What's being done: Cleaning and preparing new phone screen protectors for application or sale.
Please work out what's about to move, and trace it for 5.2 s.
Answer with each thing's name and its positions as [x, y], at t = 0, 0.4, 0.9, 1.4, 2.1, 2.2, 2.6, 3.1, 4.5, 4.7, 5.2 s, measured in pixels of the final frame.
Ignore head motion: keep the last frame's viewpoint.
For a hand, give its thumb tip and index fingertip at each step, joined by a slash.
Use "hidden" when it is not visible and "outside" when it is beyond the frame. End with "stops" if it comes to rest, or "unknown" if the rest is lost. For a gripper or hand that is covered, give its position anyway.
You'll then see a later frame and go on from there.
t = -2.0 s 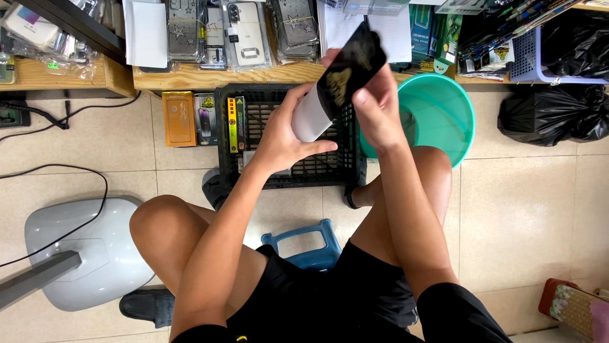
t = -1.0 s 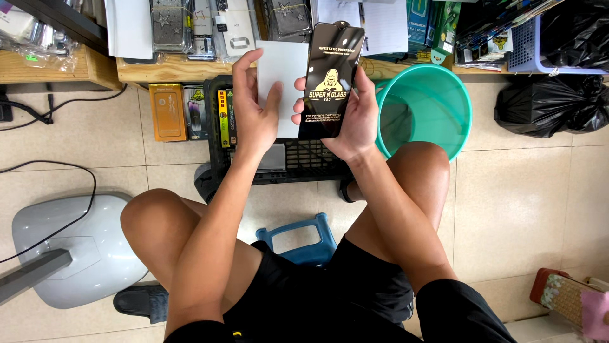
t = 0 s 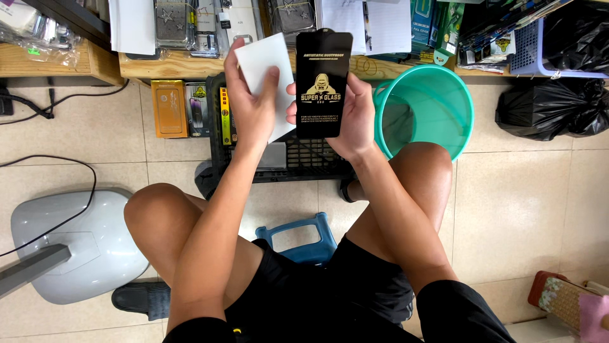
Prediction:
black Super Glass screen protector: [322, 84] [294, 109] [290, 107] [298, 81] [286, 78] [285, 78] [285, 80] [292, 82] [348, 74] [348, 67] [324, 96]
white protective sleeve: [269, 86] [259, 73] [232, 72] [272, 89] [255, 91] [253, 92] [251, 92] [256, 91] [336, 124] [334, 133] [301, 135]
left hand: [276, 66]/[248, 41] [294, 73]/[281, 54] [236, 53]/[250, 62] [276, 73]/[291, 57] [268, 63]/[274, 48] [268, 62]/[268, 74] [266, 62]/[274, 49] [281, 69]/[282, 62] [328, 125]/[311, 133] [330, 125]/[313, 134] [318, 115]/[315, 127]
right hand: [347, 72]/[301, 74] [317, 93]/[292, 96] [312, 91]/[275, 98] [291, 98]/[311, 61] [316, 89]/[310, 72] [315, 92]/[311, 74] [313, 93]/[313, 76] [319, 89]/[312, 69] [381, 57]/[325, 58] [376, 62]/[327, 46] [391, 52]/[344, 57]

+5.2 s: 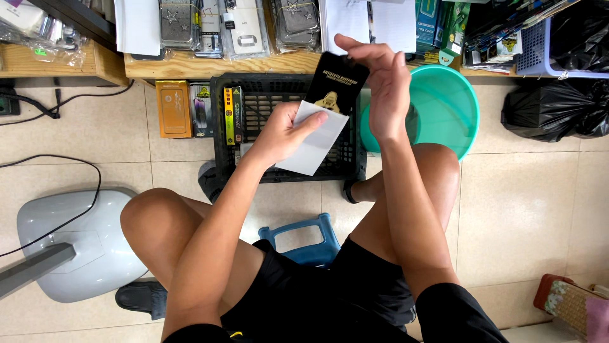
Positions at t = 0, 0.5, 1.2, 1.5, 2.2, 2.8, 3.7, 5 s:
white protective sleeve: [312, 139] [279, 99] [308, 130] [310, 115] [308, 115] [306, 111] [304, 102] [304, 102]
left hand: [324, 116]/[321, 129] [276, 71]/[287, 66] [250, 66]/[254, 60] [265, 66]/[268, 63] [270, 68]/[270, 63] [268, 66]/[269, 60] [273, 68]/[274, 61] [272, 70]/[274, 64]
right hand: [400, 54]/[351, 58] [309, 100]/[310, 90] [322, 143]/[320, 144] [324, 132]/[324, 130] [317, 134]/[327, 134] [313, 134]/[314, 140] [306, 157]/[309, 162] [266, 150]/[268, 152]

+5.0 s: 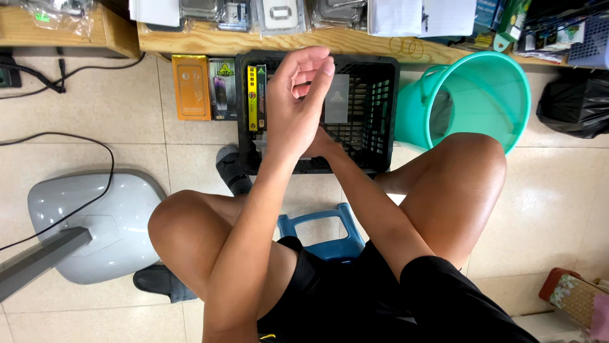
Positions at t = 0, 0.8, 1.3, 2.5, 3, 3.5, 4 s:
black Super Glass screen protector: hidden hidden [350, 30] [403, 93] [420, 91] [410, 83] [507, 47]
white protective sleeve: hidden [357, 87] [365, 88] [387, 144] [397, 145] [375, 141] [377, 158]
left hand: [330, 65]/[328, 56] [341, 56]/[350, 64] [355, 53]/[354, 67] [399, 122]/[389, 133] [405, 122]/[392, 138] [379, 124]/[382, 117] [389, 143]/[388, 142]
right hand: [289, 138]/[291, 140] [361, 115]/[373, 80] [355, 135]/[394, 64] [447, 42]/[422, 63] [460, 42]/[448, 66] [500, 39]/[451, 32] [588, 47]/outside

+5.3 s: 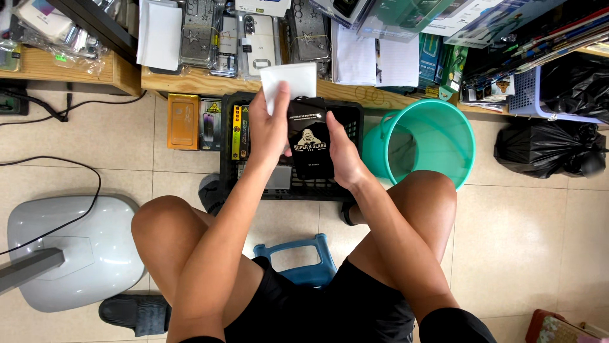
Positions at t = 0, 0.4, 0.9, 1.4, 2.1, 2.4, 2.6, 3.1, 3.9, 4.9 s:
black Super Glass screen protector: [310, 139] [347, 113] [352, 110] [349, 115] [312, 106] [311, 107] [313, 108] [312, 107] [311, 114] [403, 88]
white protective sleeve: [290, 91] [297, 114] [305, 116] [302, 114] [296, 120] [288, 112] [288, 113] [286, 111] [290, 120] [330, 147]
left hand: [283, 83]/[294, 98] [292, 88]/[306, 106] [295, 94]/[308, 95] [296, 89]/[313, 98] [295, 94]/[307, 100] [296, 95]/[301, 90] [300, 95]/[306, 86] [298, 97]/[302, 94] [301, 107]/[297, 99] [338, 137]/[320, 149]
right hand: [322, 103]/[314, 101] [380, 93]/[335, 95] [381, 92]/[339, 89] [387, 97]/[332, 97] [317, 118]/[323, 87] [329, 117]/[337, 89] [335, 117]/[339, 91] [335, 116]/[338, 90] [298, 139]/[327, 90] [439, 88]/[388, 68]

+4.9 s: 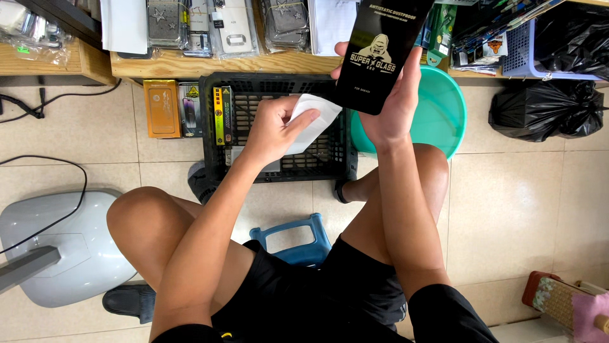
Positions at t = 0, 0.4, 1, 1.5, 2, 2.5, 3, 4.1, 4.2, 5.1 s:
black Super Glass screen protector: [379, 53] [364, 55] [343, 60] [334, 69] [307, 99] hidden hidden hidden hidden hidden
white protective sleeve: [309, 124] [305, 129] [285, 145] [276, 146] [262, 142] [236, 101] [261, 93] [288, 95] [288, 93] [265, 102]
white protective sleeve: [266, 164] [266, 164] [266, 164] [266, 164] [266, 164] [266, 164] [266, 164] [266, 164] [266, 164] [151, 101]
left hand: [317, 113]/[299, 127] [318, 114]/[307, 126] [321, 122]/[299, 135] [313, 120]/[311, 131] [306, 109]/[302, 121] [278, 82]/[286, 65] [238, 66]/[236, 46] [276, 71]/[273, 60] [277, 71]/[272, 60] [284, 84]/[281, 73]
right hand: [416, 49]/[362, 32] [399, 52]/[343, 41] [381, 56]/[322, 45] [400, 50]/[348, 17] [357, 68]/[311, 98] [286, 116]/[307, 66] [272, 123]/[297, 87] [293, 120]/[308, 121] [292, 120]/[305, 121] [260, 115]/[269, 111]

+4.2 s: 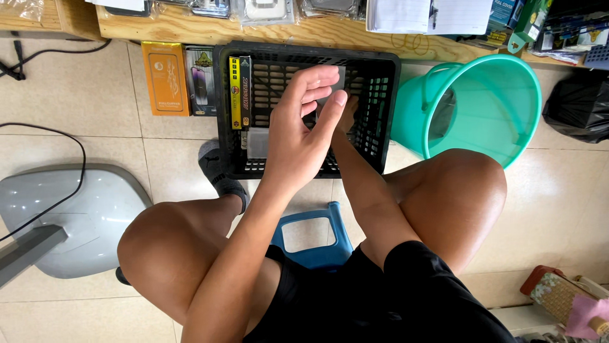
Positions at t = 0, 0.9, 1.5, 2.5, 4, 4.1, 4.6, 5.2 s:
white protective sleeve: [333, 89] [320, 130] hidden hidden hidden hidden hidden hidden
black Super Glass screen protector: hidden hidden hidden [370, 48] [465, 114] [424, 127] [386, 147] [374, 148]
white protective sleeve: [259, 143] [248, 173] hidden hidden hidden hidden hidden hidden
left hand: [345, 92]/[335, 68] [353, 115]/[346, 91] [295, 99]/[254, 58] [377, 109]/[369, 117] [369, 102]/[380, 126] [367, 95]/[390, 119] [358, 100]/[349, 137] [353, 104]/[341, 143]
right hand: [321, 100]/[336, 100] [289, 100]/[299, 94] [303, 91]/[309, 82] [356, 177]/[372, 132] [553, 89]/[446, 64] [492, 94]/[393, 96] [442, 108]/[352, 131] [434, 105]/[401, 96]

